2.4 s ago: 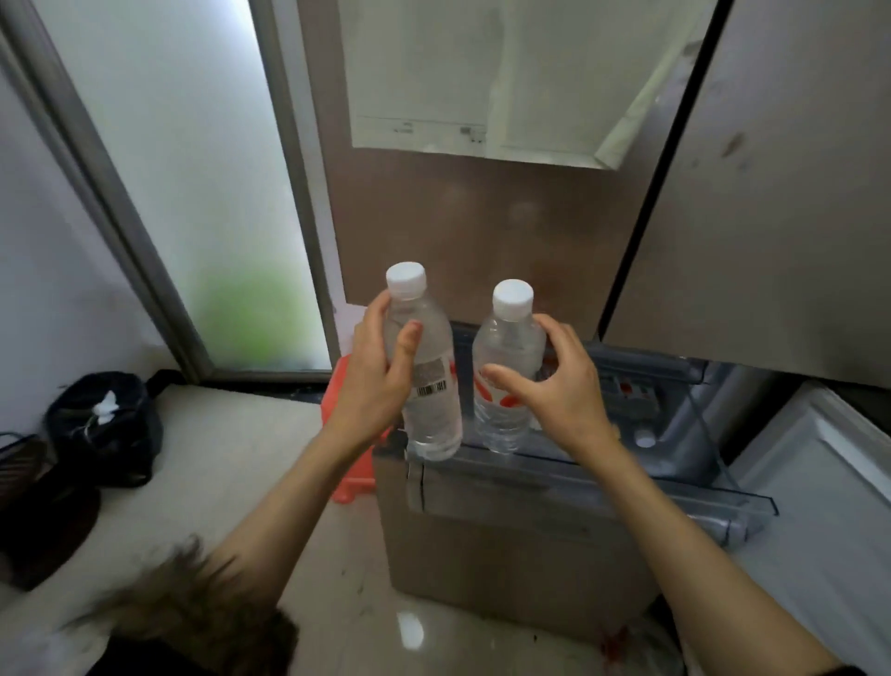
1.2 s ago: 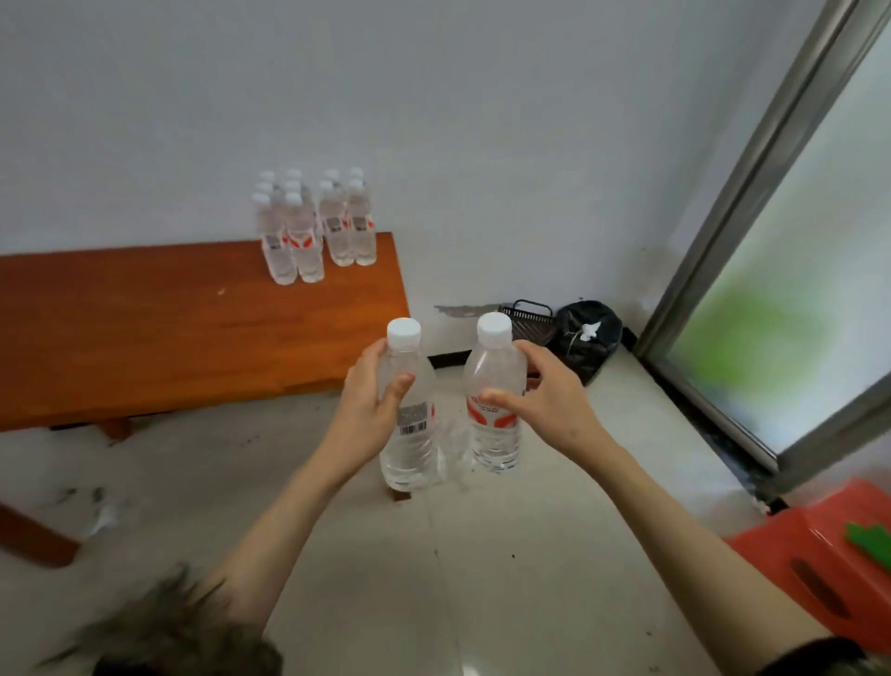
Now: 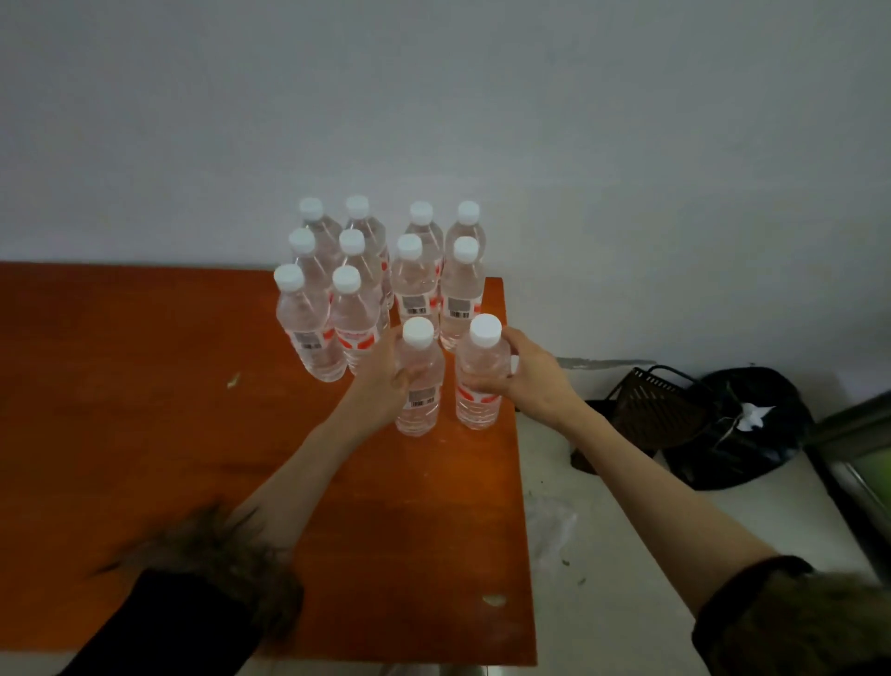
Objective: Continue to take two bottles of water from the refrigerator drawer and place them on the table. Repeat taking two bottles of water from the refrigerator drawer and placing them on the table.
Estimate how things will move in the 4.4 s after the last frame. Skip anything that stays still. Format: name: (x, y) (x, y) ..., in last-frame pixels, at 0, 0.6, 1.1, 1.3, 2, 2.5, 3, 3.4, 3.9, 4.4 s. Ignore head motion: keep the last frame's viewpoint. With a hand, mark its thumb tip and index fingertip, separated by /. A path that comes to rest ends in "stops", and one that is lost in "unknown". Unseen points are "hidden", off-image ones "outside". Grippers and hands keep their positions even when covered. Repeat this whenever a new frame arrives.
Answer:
clear water bottle with white cap: (419, 379) (423, 330) (414, 327) (415, 327) (412, 333) (412, 333) hidden hidden hidden hidden
clear water bottle with white cap: (480, 374) (469, 335) (460, 332) (460, 331) (456, 321) (456, 321) hidden hidden hidden hidden
left hand: (429, 360)/(415, 316) (429, 311)/(424, 275) (408, 304)/(397, 273) (408, 306)/(400, 273) (603, 380)/(615, 289) unknown
right hand: (461, 375)/(484, 327) (455, 329)/(474, 288) (444, 325)/(472, 299) (447, 322)/(471, 301) (653, 403)/(715, 319) unknown

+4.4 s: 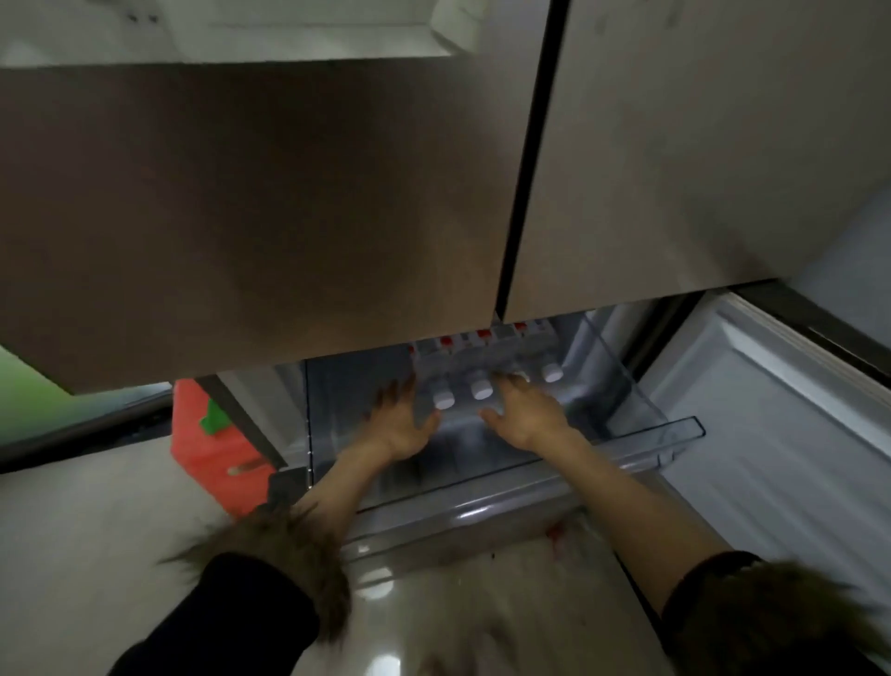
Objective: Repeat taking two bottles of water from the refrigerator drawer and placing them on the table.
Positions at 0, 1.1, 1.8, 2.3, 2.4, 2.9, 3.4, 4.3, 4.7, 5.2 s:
clear water bottle with white cap: (434, 372) (415, 383) (420, 432) (426, 434) (427, 435) (419, 428) (398, 418) hidden hidden hidden
clear water bottle with white cap: (469, 364) (479, 374) (490, 414) (481, 418) (480, 418) (476, 415) (490, 405) hidden hidden hidden
left hand: (441, 412)/(413, 372) (429, 409)/(424, 406) (420, 389)/(390, 380) (446, 401)/(414, 379) (460, 425)/(424, 384) (443, 442)/(401, 384) (425, 453)/(384, 374) unknown
right hand: (480, 408)/(491, 368) (479, 409)/(479, 404) (489, 387)/(506, 363) (457, 401)/(467, 367) (460, 432)/(467, 376) (455, 437)/(462, 389) (470, 449)/(483, 378) unknown

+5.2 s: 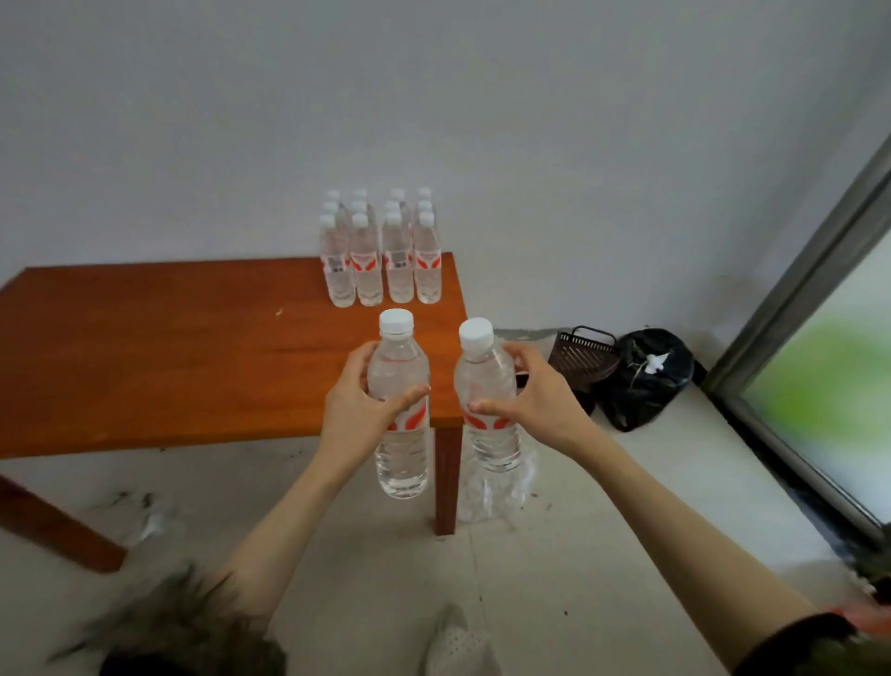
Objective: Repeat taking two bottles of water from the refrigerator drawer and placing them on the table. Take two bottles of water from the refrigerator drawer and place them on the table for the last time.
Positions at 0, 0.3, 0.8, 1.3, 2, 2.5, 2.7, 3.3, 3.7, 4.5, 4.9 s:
clear water bottle with white cap: (400, 407) (361, 319) (326, 275) (327, 263) (326, 266) (328, 280) (328, 280) hidden hidden hidden hidden
clear water bottle with white cap: (487, 397) (420, 311) (368, 273) (352, 253) (347, 251) (352, 270) (352, 270) hidden hidden hidden hidden
left hand: (427, 384)/(389, 336) (378, 302)/(340, 273) (341, 266)/(314, 247) (343, 264)/(323, 244) (341, 271)/(321, 251) (431, 313)/(433, 277) (529, 359)/(549, 306) outside unknown
right hand: (469, 405)/(494, 347) (407, 328)/(424, 286) (357, 285)/(374, 259) (340, 263)/(364, 248) (351, 267)/(371, 250) (451, 324)/(487, 293) (548, 386)/(611, 336) unknown

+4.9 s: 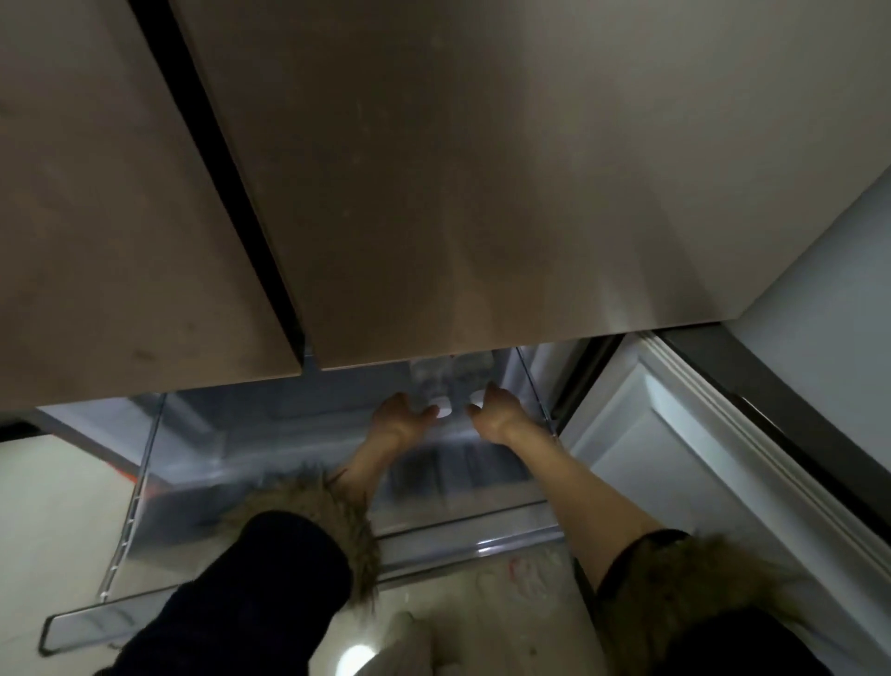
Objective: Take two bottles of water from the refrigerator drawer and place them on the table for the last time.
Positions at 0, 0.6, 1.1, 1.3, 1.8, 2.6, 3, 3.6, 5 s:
clear water bottle with white cap: (434, 382) (424, 390) (380, 397) (353, 411) (240, 492) (256, 493) (261, 484) (16, 542) hidden
clear water bottle with white cap: (476, 376) (473, 378) (463, 387) (449, 386) (367, 468) (371, 460) (352, 469) (183, 495) hidden
left hand: (441, 404)/(424, 410) (431, 407)/(423, 420) (388, 430)/(359, 428) (323, 429)/(291, 422) (227, 446)/(180, 448) (250, 506)/(244, 434) (258, 517)/(244, 429) outside unknown
right hand: (467, 402)/(483, 391) (472, 397)/(476, 399) (462, 441)/(488, 413) (442, 422)/(476, 397) (348, 420)/(386, 409) (332, 491)/(367, 408) (311, 504)/(348, 431) (74, 607)/(76, 445) unknown

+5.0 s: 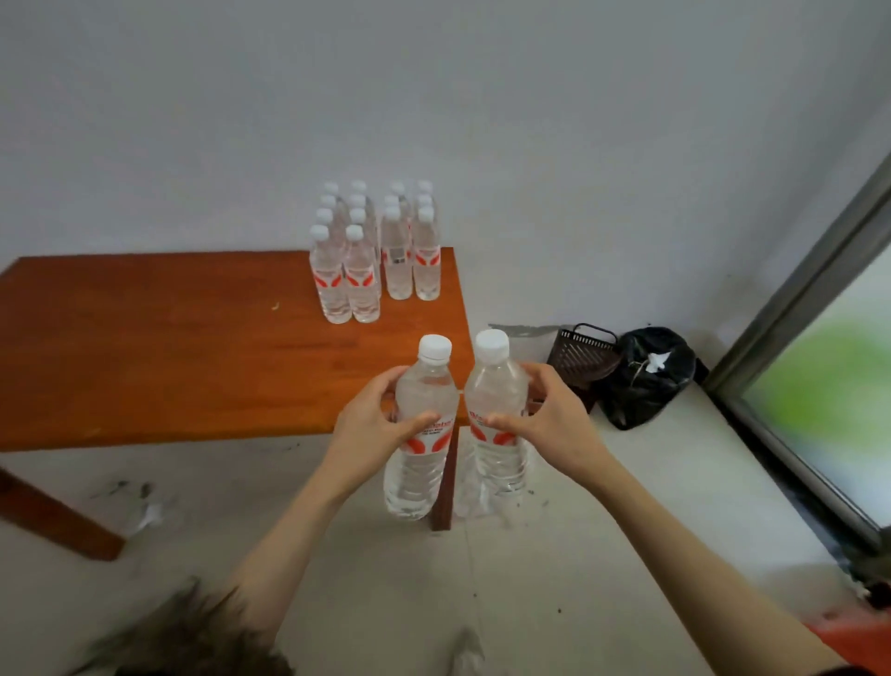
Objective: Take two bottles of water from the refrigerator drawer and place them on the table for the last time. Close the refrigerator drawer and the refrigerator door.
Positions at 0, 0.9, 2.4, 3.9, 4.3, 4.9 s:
clear water bottle with white cap: (422, 429) (388, 262) (397, 261) hidden hidden hidden
clear water bottle with white cap: (497, 413) (421, 258) (425, 262) hidden hidden hidden
left hand: (436, 410)/(414, 362) (401, 255)/(392, 237) (405, 270)/(389, 248) outside unknown
right hand: (480, 416)/(506, 364) (412, 258)/(428, 239) (421, 263)/(434, 254) unknown

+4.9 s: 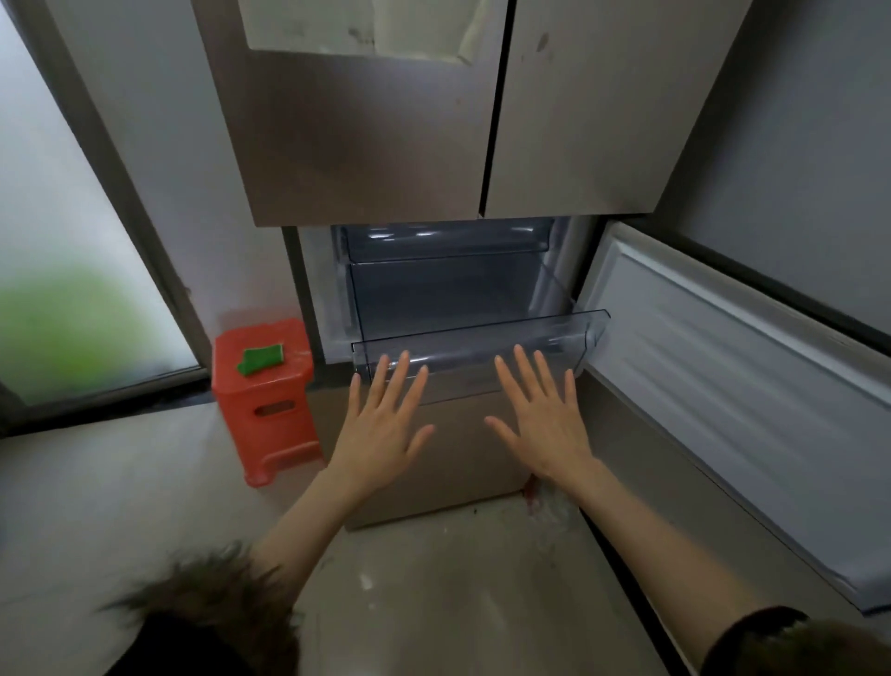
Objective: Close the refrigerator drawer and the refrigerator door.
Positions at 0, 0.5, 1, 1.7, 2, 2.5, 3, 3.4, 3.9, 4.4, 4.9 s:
clear plastic refrigerator drawer: (471, 328) (471, 328) (459, 303) (456, 297) (452, 293) stops
refrigerator door with white lining: (752, 397) (752, 397) (752, 397) (752, 397) (752, 397) (752, 397) (752, 397) (752, 397) (752, 397) (751, 400) (730, 412)
left hand: (435, 421)/(421, 362) (449, 385)/(428, 343) (429, 344)/(413, 296) (425, 321)/(408, 283) (427, 311)/(407, 271) (429, 306)/(406, 269) (444, 304)/(420, 272) (501, 348)/(471, 301) (681, 465)/(642, 379) outside/(876, 464) outside/(853, 506)
right hand: (485, 412)/(503, 349) (498, 376)/(504, 330) (485, 334)/(488, 291) (486, 321)/(488, 280) (482, 309)/(488, 270) (483, 306)/(497, 266) (496, 312)/(505, 277) (551, 340)/(561, 294) (810, 469)/(808, 394) outside outside

